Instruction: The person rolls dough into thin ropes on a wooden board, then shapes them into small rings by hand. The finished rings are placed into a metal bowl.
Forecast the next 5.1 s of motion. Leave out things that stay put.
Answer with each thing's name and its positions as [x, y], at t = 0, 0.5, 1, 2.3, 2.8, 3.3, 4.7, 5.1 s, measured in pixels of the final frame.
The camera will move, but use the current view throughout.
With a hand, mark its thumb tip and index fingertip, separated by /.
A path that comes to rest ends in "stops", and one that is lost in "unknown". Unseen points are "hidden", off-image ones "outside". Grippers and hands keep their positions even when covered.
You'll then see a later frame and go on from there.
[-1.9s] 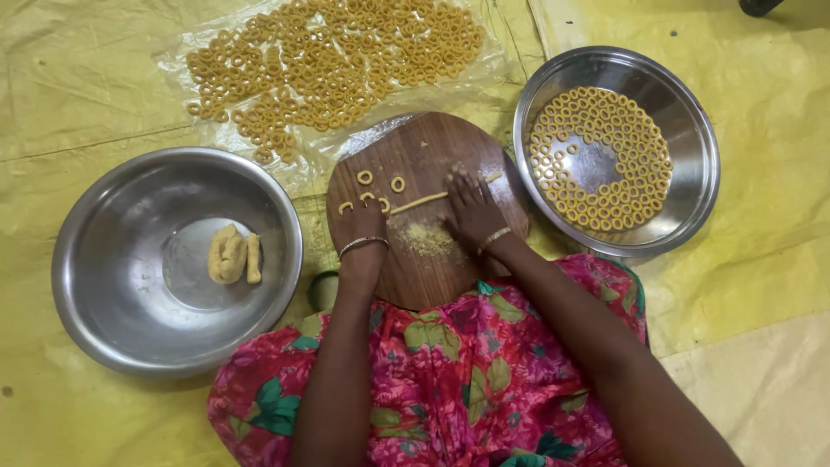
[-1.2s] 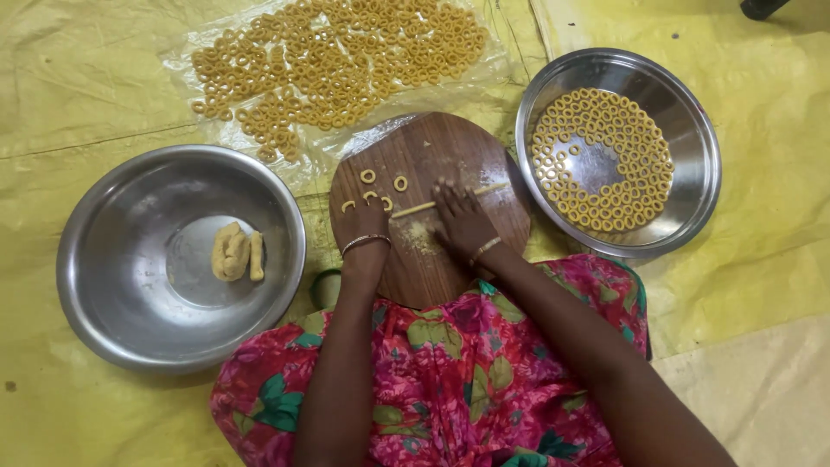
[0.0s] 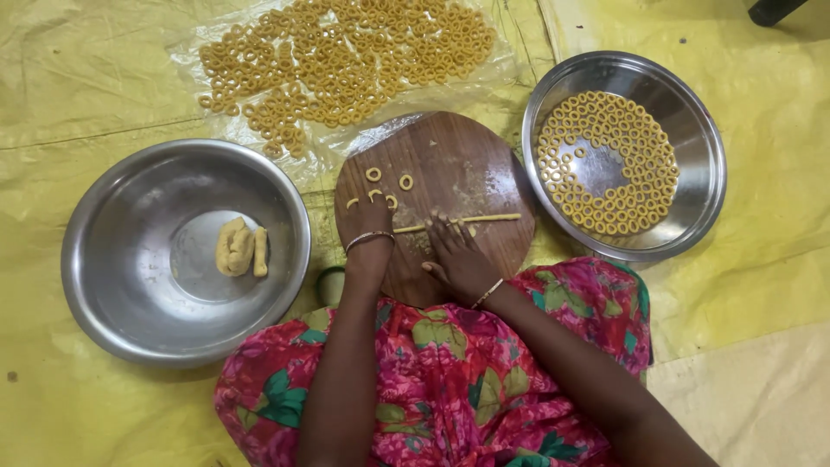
thin yellow dough rope: [451, 222] [448, 216] [446, 216] [448, 225] [452, 223] [453, 222] [432, 208] [434, 219]
left hand: [392, 211]/[379, 204] [376, 215]/[376, 204] [376, 211]/[374, 205] [380, 213]/[378, 205] [396, 233]/[400, 219] [397, 233]/[401, 217] [371, 229]/[371, 220] [373, 230]/[375, 208]
right hand: [426, 266]/[431, 227] [406, 265]/[415, 226] [400, 262]/[409, 224] [410, 266]/[409, 233] [504, 221]/[500, 210] [510, 210]/[505, 203] [440, 222]/[444, 183] [458, 239]/[460, 201]

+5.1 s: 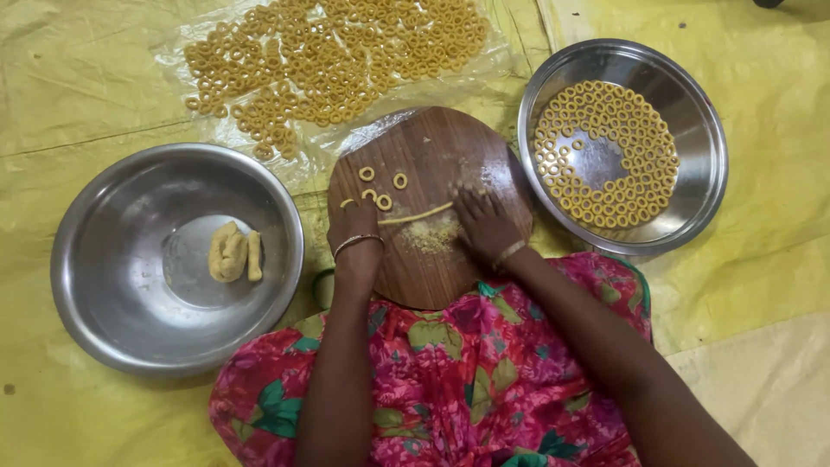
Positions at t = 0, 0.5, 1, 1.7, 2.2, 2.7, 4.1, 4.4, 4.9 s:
thin yellow dough rope: [429, 213] [432, 214] [431, 217] [435, 207] [436, 208] [437, 200] [434, 200] [436, 204] [437, 197]
left hand: [368, 227]/[369, 204] [365, 227]/[368, 205] [365, 225]/[368, 204] [368, 228]/[369, 208] [367, 229]/[367, 207] [368, 228]/[370, 205] [369, 226]/[369, 204] [375, 225]/[367, 203] [387, 222]/[367, 202]
right hand: [455, 232]/[456, 194] [466, 236]/[470, 198] [475, 244]/[481, 206] [475, 217]/[486, 178] [505, 205]/[505, 172] [493, 197]/[498, 163] [479, 203]/[488, 169] [493, 215]/[499, 181] [473, 213]/[485, 177]

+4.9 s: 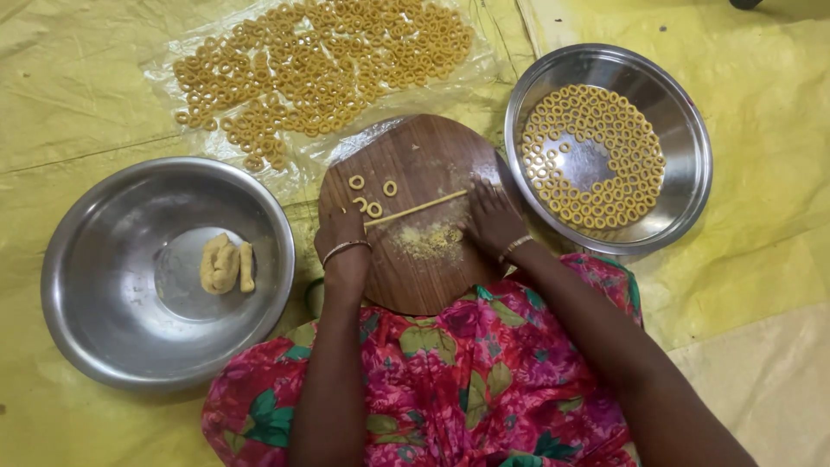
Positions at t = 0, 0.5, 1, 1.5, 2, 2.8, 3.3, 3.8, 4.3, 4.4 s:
left hand: [374, 233]/[354, 214] [358, 236]/[354, 217] [370, 234]/[354, 215] [368, 233]/[353, 216] [364, 235]/[351, 216] [350, 231]/[350, 215] stops
right hand: [461, 221]/[471, 185] [452, 217]/[464, 180] [484, 224]/[492, 191] [484, 226]/[491, 193] [483, 211]/[491, 175] [506, 216]/[505, 185] [511, 209]/[505, 185] [515, 207]/[504, 180] [518, 207]/[513, 180] [514, 206]/[512, 177]

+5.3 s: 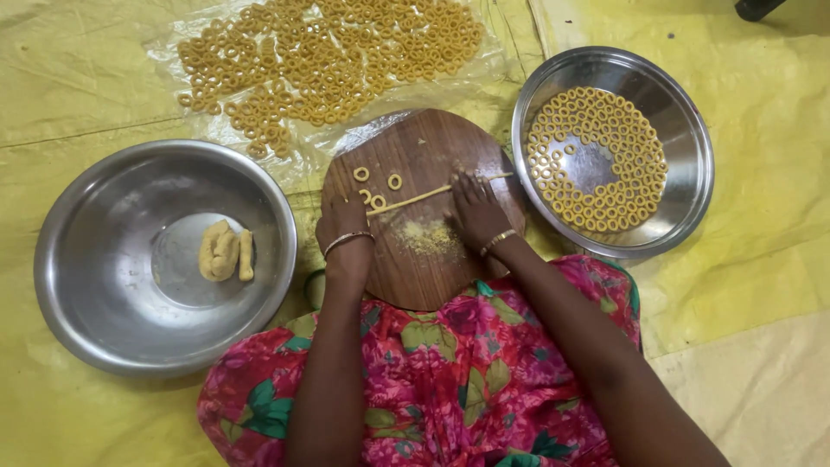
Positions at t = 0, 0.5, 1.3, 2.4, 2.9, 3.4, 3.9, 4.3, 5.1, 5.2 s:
thin yellow dough rope: [432, 193] [430, 192] [427, 196] [434, 208] [454, 202] [491, 194] [452, 165] stops
left hand: [357, 224]/[355, 202] [358, 224]/[355, 200] [361, 218]/[352, 196] [361, 208]/[363, 185] [398, 204]/[394, 187] [383, 191]/[376, 181] [395, 216]/[395, 216] [412, 207]/[407, 202] [415, 198]/[418, 199] [417, 198]/[419, 200]
right hand: [447, 214]/[455, 178] [442, 222]/[448, 187] [423, 229]/[427, 192] [459, 211]/[451, 188] [408, 221]/[403, 199] [476, 121]/[479, 110] [426, 233]/[422, 220] [446, 230]/[438, 221] [433, 210]/[429, 202] [435, 209]/[431, 202]

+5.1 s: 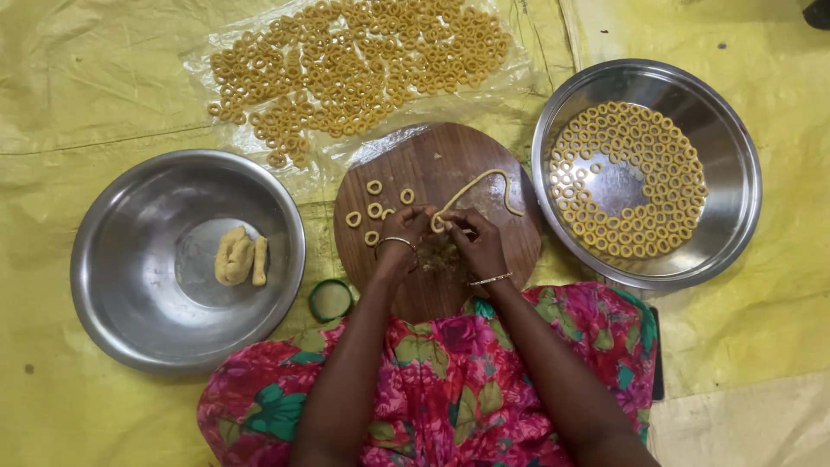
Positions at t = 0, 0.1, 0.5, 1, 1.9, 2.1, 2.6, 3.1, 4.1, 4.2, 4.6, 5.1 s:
thin yellow dough rope: [476, 180] [477, 180] [480, 180] [488, 175] [491, 178] [490, 178] [492, 176] [492, 176] [481, 183] [483, 184] [476, 189] [483, 189]
left hand: [431, 210]/[435, 211] [433, 211]/[436, 211] [437, 221]/[438, 215] [432, 228]/[431, 213] [433, 218]/[433, 213] [435, 220]/[435, 217] [438, 224]/[438, 210] [429, 220]/[424, 206] [417, 212]/[430, 228] [417, 213]/[429, 226] [434, 215]/[435, 215] [436, 215]/[440, 216]
right hand: [446, 225]/[444, 216] [448, 224]/[445, 216] [459, 217]/[455, 208] [447, 233]/[443, 223] [450, 223]/[449, 214] [452, 224]/[448, 215] [457, 220]/[449, 212] [456, 216]/[451, 207] [435, 234]/[436, 221] [432, 246]/[431, 232] [458, 228]/[456, 222] [449, 228]/[454, 215]

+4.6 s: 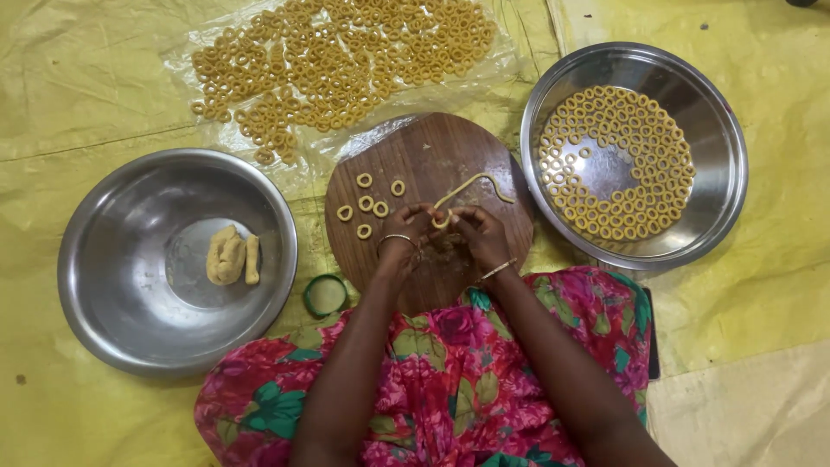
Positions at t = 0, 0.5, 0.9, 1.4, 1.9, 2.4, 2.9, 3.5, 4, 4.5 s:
thin yellow dough rope: [471, 180] [478, 180] [481, 177] [488, 182] [488, 182] [488, 182] [488, 182] [488, 182] [488, 182] [479, 188]
small yellow dough ring: hidden hidden hidden hidden hidden [432, 218] [439, 219] [438, 219] [420, 206] hidden
left hand: [430, 208]/[431, 208] [432, 208]/[436, 209] [435, 216]/[437, 214] [427, 219]/[420, 208] [408, 209]/[408, 205] [425, 207]/[424, 204] [433, 213]/[432, 212] [430, 213]/[429, 201] [411, 201]/[410, 194] [422, 201]/[422, 201]
right hand: [455, 220]/[452, 215] [444, 221]/[449, 207] [446, 222]/[448, 213] [445, 227]/[438, 210] [442, 226]/[441, 212] [441, 215]/[441, 207] [449, 211]/[445, 206] [451, 214]/[446, 205] [438, 238]/[430, 223] [474, 190]/[473, 179]

